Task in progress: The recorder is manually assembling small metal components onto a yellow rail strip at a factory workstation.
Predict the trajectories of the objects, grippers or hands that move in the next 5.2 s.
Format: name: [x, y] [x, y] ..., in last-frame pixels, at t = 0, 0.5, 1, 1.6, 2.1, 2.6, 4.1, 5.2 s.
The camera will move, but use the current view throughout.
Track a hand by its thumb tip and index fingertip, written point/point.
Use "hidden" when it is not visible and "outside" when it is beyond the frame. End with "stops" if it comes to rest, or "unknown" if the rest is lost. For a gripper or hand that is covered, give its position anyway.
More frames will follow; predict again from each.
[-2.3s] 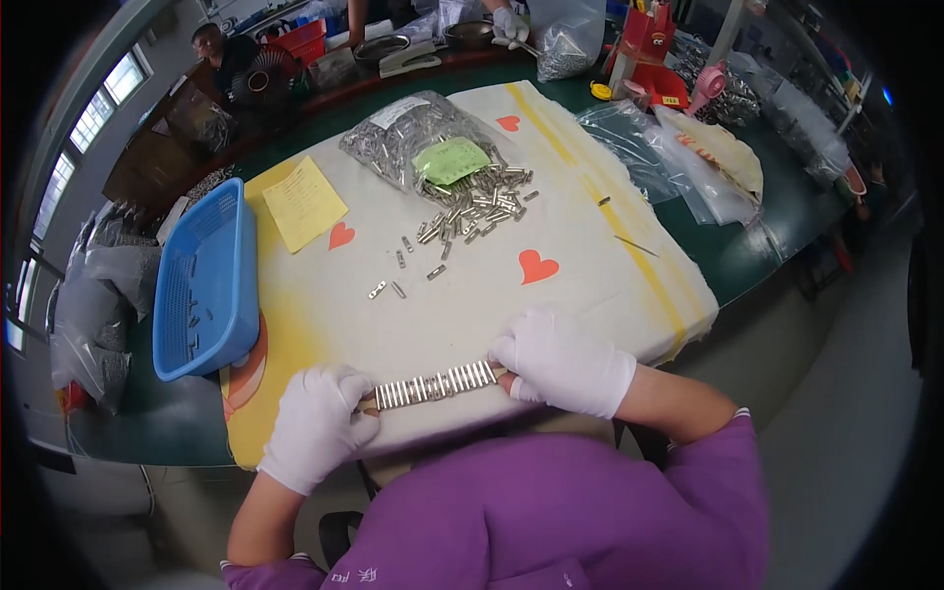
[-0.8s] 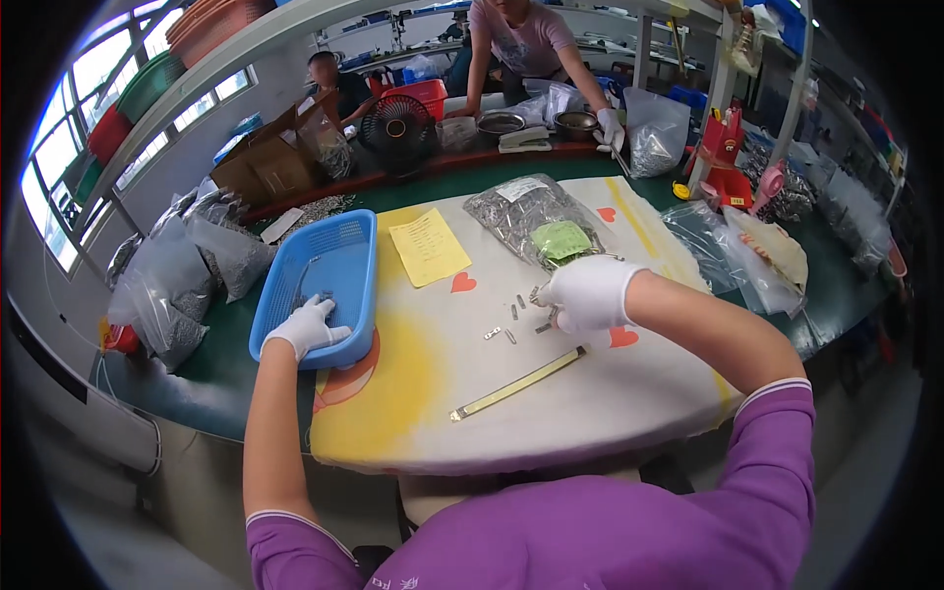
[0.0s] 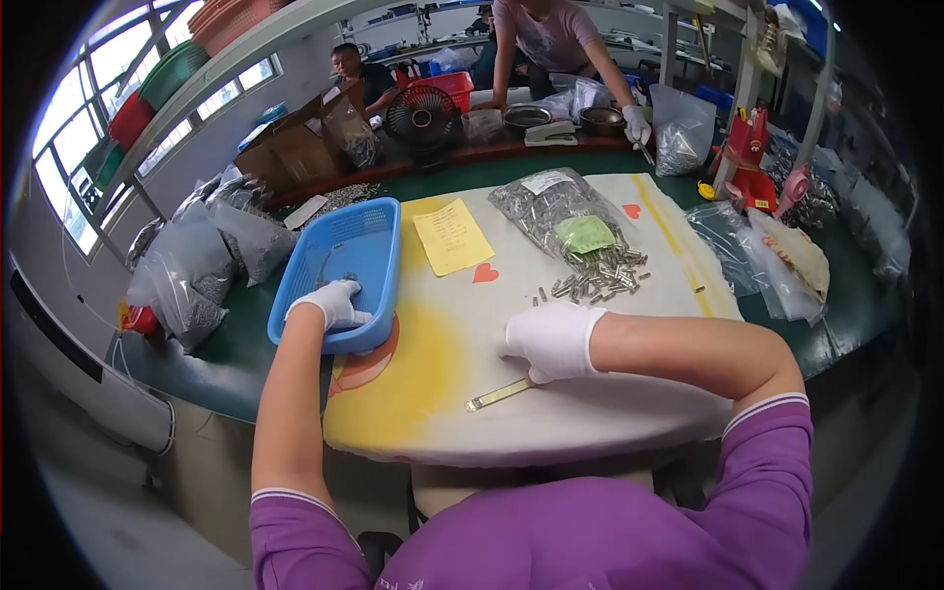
yellow rail strip: [524, 385] [521, 390] [477, 322] [484, 379] [482, 379] [425, 334] stops
bunch of small metal links: hidden hidden hidden hidden [579, 289] [546, 303] [553, 344] [532, 350]
left hand: [370, 323]/[357, 289] [368, 283]/[349, 273] [463, 280]/[484, 254] [381, 342]/[381, 314] [466, 384]/[462, 372] [519, 332]/[510, 305] [536, 360]/[529, 340] [493, 288]/[483, 261]
right hand: [530, 362]/[510, 345] [532, 389]/[524, 376] [501, 373]/[485, 359] [516, 384]/[499, 368] [594, 305]/[585, 287] [572, 295]/[554, 285] [579, 347]/[566, 329] [566, 361]/[555, 339]

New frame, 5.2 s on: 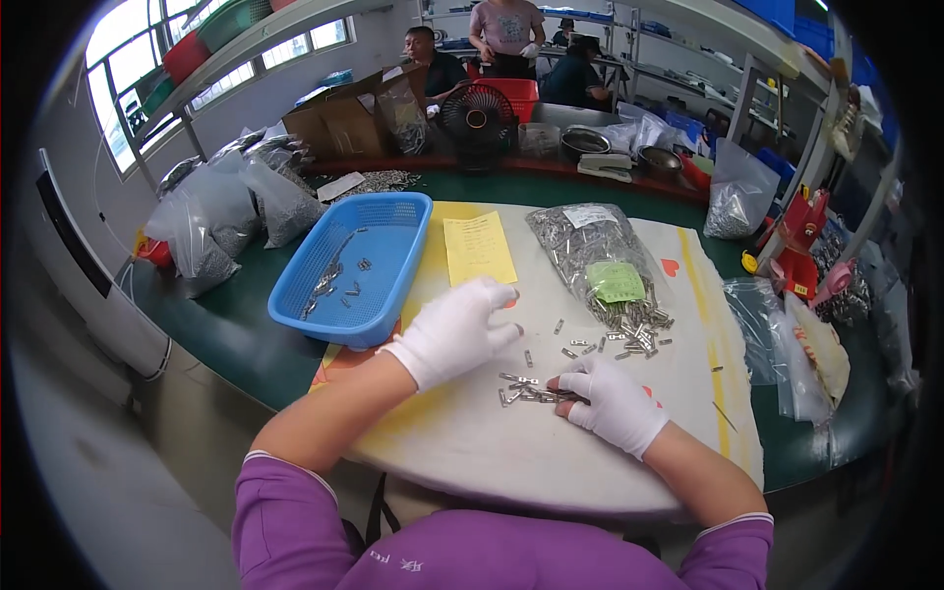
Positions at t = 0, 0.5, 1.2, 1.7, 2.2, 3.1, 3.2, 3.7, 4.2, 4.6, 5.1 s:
bunch of small metal links: [528, 391] [527, 395] [530, 396] [530, 400] [520, 385] [541, 404] [541, 406] stops
left hand: [504, 318]/[501, 286] [338, 167]/[310, 134] [337, 233]/[321, 209] [336, 236]/[321, 213] [359, 160]/[347, 141] [515, 397]/[505, 385] [516, 390]/[505, 381] [509, 417]/[505, 394] [506, 391]/[509, 375] [503, 412]/[505, 393] [509, 401]/[508, 391]
right hand: [560, 411]/[554, 385] [558, 409]/[550, 389] [562, 412]/[553, 395] [563, 415]/[553, 395] [560, 402]/[551, 384] [564, 413]/[558, 395] [568, 413]/[564, 397] [552, 423]/[552, 390] [551, 424]/[536, 402] [572, 409]/[541, 366] [522, 371]/[499, 350]

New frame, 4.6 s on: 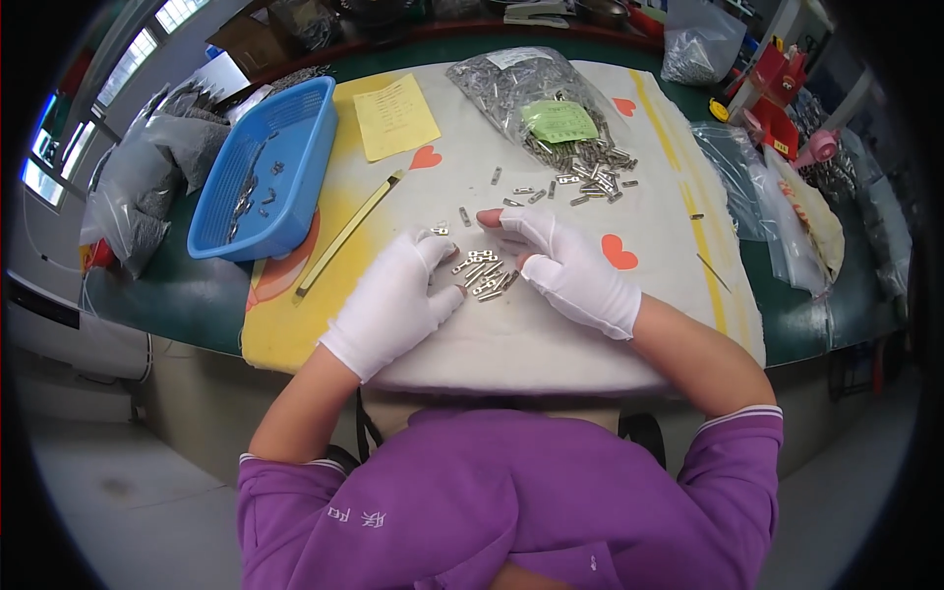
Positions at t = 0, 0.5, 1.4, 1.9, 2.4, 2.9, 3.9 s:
left hand: [449, 284]/[449, 261] [455, 270]/[452, 259] [456, 268]/[448, 259] [453, 270]/[449, 262] [454, 270]/[445, 268] [420, 286]/[409, 262] [453, 283]/[457, 257]
right hand: [527, 268]/[482, 222] [455, 229]/[432, 213] [497, 252]/[477, 246] [513, 245]/[499, 237] [483, 241]/[476, 236] [518, 259]/[487, 246] [500, 279]/[496, 253]

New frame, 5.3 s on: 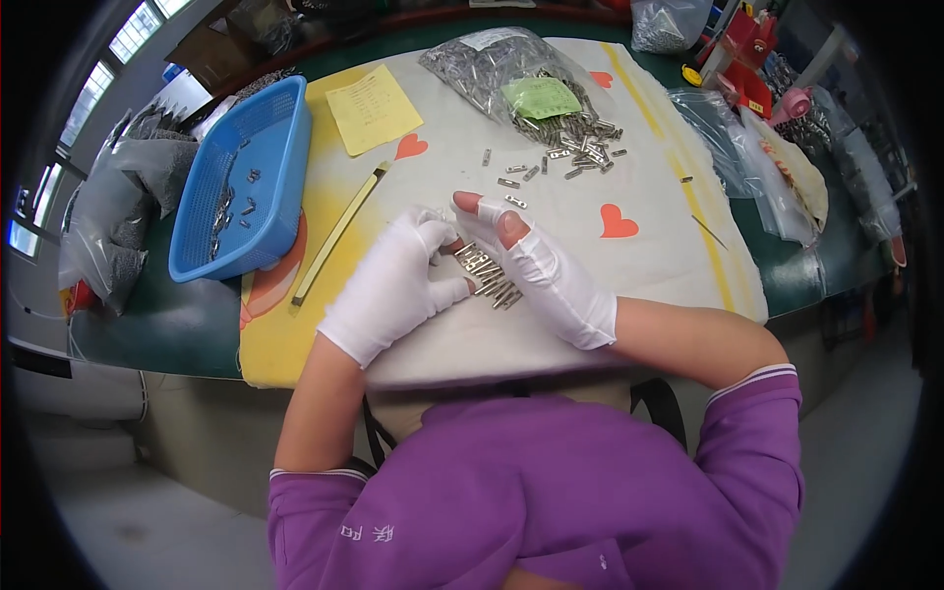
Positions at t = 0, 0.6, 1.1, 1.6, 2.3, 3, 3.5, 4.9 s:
bunch of small metal links: [485, 274] [469, 305] stops
left hand: [468, 290]/[451, 250] [434, 321]/[421, 299] [435, 323]/[418, 302] [437, 323]/[416, 305] [438, 323]/[416, 305] [441, 321]/[421, 304] [443, 327]/[423, 312] [481, 321]/[431, 232]
right hand: [501, 212]/[456, 205] [464, 221]/[409, 244] [459, 214]/[403, 255] unknown

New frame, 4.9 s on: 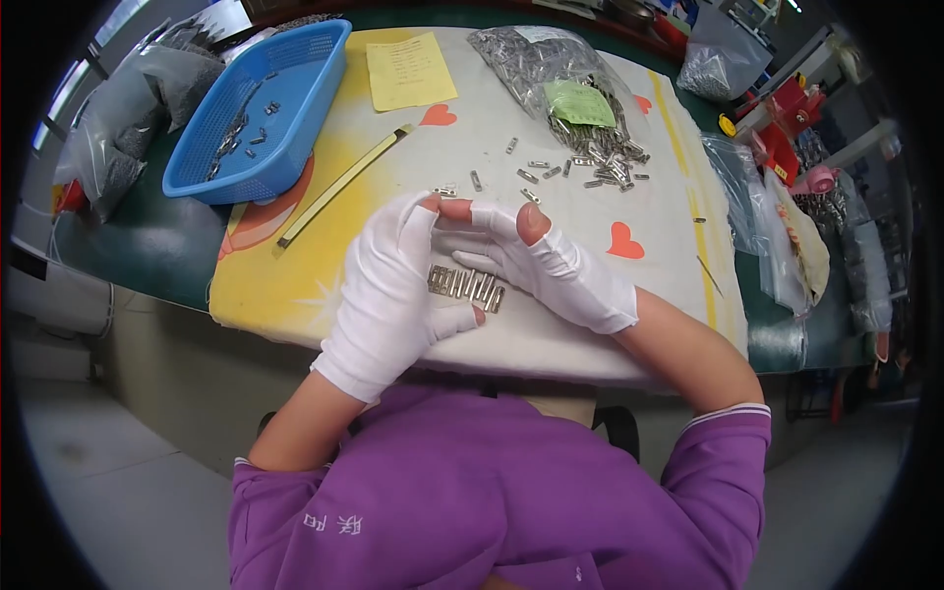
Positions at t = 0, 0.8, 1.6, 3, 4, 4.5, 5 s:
left hand: [466, 306]/[440, 201] [461, 311]/[455, 249] [454, 313]/[457, 270] [431, 306]/[405, 265] [456, 205]/[454, 199] [433, 196]/[431, 190] unknown
right hand: [534, 195]/[438, 208] [533, 194]/[468, 216] [506, 225]/[468, 214] [513, 194]/[504, 170] [515, 178]/[507, 154] [507, 179]/[495, 161] [520, 184]/[508, 176]

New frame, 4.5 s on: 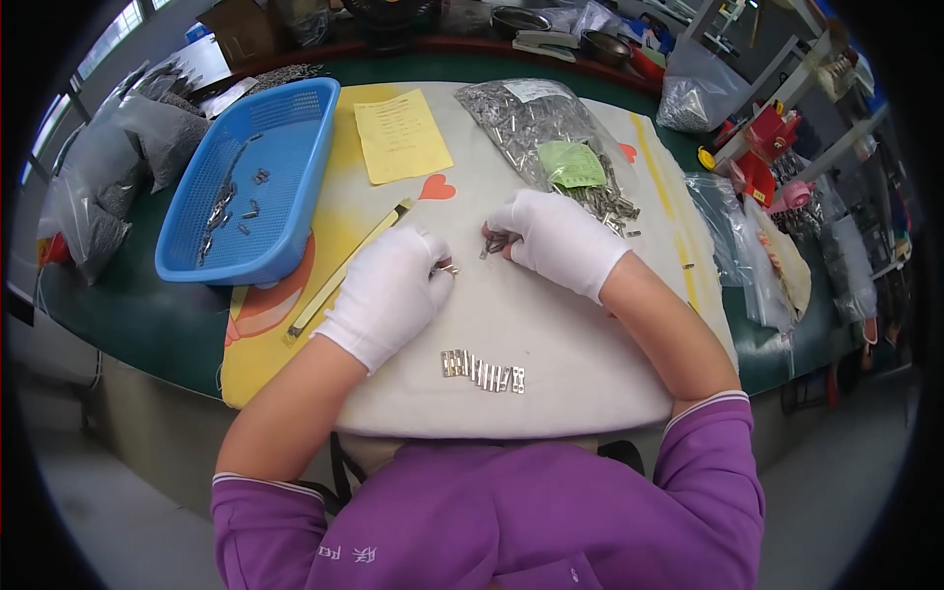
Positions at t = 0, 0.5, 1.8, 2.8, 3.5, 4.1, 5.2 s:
right hand: [509, 249]/[495, 230] [521, 254]/[509, 246] [443, 239]/[407, 230] [473, 266]/[377, 314] [461, 280]/[376, 320] [496, 397]/[460, 342] [546, 440]/[515, 380]

